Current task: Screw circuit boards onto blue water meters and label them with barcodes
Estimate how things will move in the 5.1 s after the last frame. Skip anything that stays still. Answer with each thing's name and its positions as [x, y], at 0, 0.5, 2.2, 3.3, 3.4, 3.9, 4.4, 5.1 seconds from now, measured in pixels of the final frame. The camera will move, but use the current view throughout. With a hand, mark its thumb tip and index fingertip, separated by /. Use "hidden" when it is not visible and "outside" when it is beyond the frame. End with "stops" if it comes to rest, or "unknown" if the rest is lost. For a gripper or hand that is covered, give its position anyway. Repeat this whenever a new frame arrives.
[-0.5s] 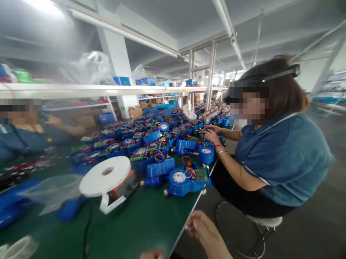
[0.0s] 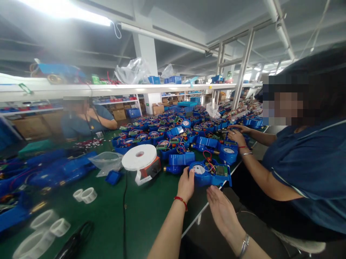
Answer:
blue water meter with circuit board: [208, 173] [209, 176] [193, 155] [198, 155] stops
blue water meter with circuit board: [180, 163] [180, 163] hidden [173, 175] [175, 172] [184, 168] stops
left hand: [194, 168]/[191, 166] [193, 184]/[187, 174] unknown
right hand: [212, 186]/[211, 186] [212, 173]/[208, 174] [193, 153]/[194, 154] [196, 159]/[195, 160] [204, 168]/[203, 168] [220, 136]/[218, 137] [213, 142]/[212, 143] [211, 143]/[210, 144]

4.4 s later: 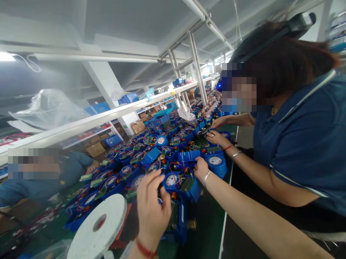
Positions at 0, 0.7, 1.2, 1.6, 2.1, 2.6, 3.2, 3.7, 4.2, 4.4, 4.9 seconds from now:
blue water meter with circuit board: [189, 159] [188, 157] [184, 155] [179, 146] [149, 144] outside outside outside outside outside outside
blue water meter with white dial: [216, 163] [216, 163] [216, 163] [214, 163] [206, 160] stops
green circuit board with display: hidden hidden hidden [180, 136] [142, 135] outside outside outside outside outside outside
left hand: [162, 188]/[163, 177] [190, 161]/[189, 154] [185, 158]/[183, 151] [180, 151]/[178, 143] [150, 154]/[140, 146] unknown
right hand: [196, 155]/[195, 157] [194, 158]/[193, 158] [192, 160]/[191, 158] [220, 170]/[218, 162] [213, 166]/[215, 154] outside outside outside outside outside outside

